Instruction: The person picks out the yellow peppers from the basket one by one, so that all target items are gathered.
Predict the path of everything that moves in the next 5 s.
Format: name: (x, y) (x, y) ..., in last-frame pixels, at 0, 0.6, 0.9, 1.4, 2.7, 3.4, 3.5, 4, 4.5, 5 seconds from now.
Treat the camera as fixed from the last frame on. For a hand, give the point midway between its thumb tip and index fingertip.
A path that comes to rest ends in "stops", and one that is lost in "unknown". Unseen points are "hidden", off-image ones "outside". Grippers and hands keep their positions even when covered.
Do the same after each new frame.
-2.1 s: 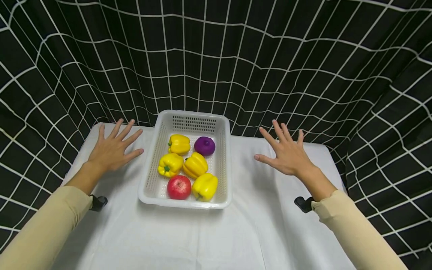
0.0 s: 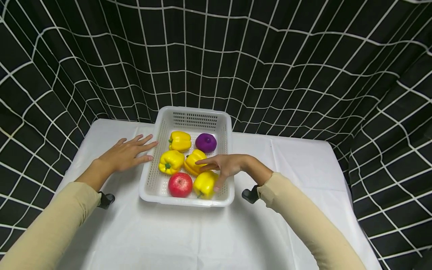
yellow bell pepper: (205, 184) (205, 184) (205, 183) (205, 182) (228, 138) (260, 136) (264, 137) (275, 147) (279, 153) (276, 152)
right hand: (214, 173) (212, 173) (210, 175) (210, 176) (235, 135) (266, 132) (269, 132) (282, 141) (286, 146) (282, 146)

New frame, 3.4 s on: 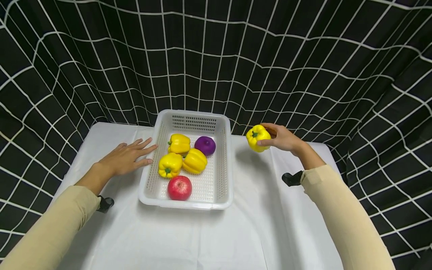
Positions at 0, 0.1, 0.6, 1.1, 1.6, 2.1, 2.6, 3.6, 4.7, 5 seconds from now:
yellow bell pepper: (259, 138) (262, 139) (274, 150) (277, 155) (275, 154) (264, 154) stops
right hand: (264, 134) (268, 135) (280, 143) (284, 148) (280, 148) (271, 150) (270, 151) (247, 130) (213, 144) (207, 147)

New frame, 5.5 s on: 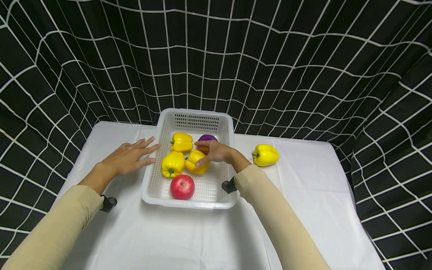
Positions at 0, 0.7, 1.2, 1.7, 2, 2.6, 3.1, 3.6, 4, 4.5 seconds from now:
yellow bell pepper: (197, 162) (198, 163) (198, 164) (199, 163) (197, 157) (207, 146) (229, 144) (255, 148) (273, 154) (288, 161)
right hand: (206, 152) (206, 157) (206, 158) (207, 157) (205, 152) (215, 140) (236, 140) (261, 143) (278, 148) (291, 153)

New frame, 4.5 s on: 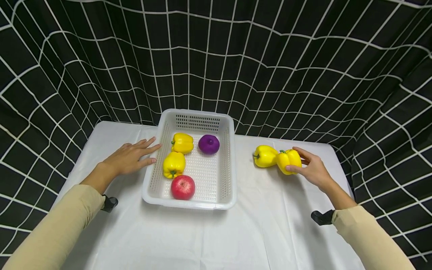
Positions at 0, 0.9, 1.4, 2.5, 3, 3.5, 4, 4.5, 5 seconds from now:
right hand: (292, 154) (295, 158) (295, 157) (268, 130) (236, 134) (214, 140) (200, 147) (190, 156) (186, 159)

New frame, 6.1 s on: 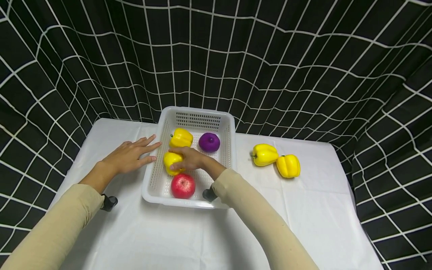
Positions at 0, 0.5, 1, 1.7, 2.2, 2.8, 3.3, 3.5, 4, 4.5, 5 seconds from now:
yellow bell pepper: (174, 163) (179, 160) (191, 159) (238, 157) (265, 158) (279, 175) (283, 188) stops
right hand: (183, 157) (186, 154) (199, 155) (242, 152) (268, 154) (281, 169) (284, 181) (284, 183) (284, 183) (289, 174) (283, 155)

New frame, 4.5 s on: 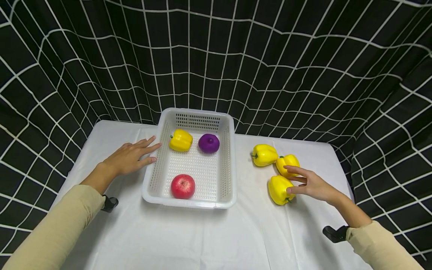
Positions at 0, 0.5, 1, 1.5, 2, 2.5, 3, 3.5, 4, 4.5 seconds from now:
right hand: (288, 174) (282, 155) (265, 135) (240, 129) (219, 132) (205, 136) (198, 139) (192, 139) stops

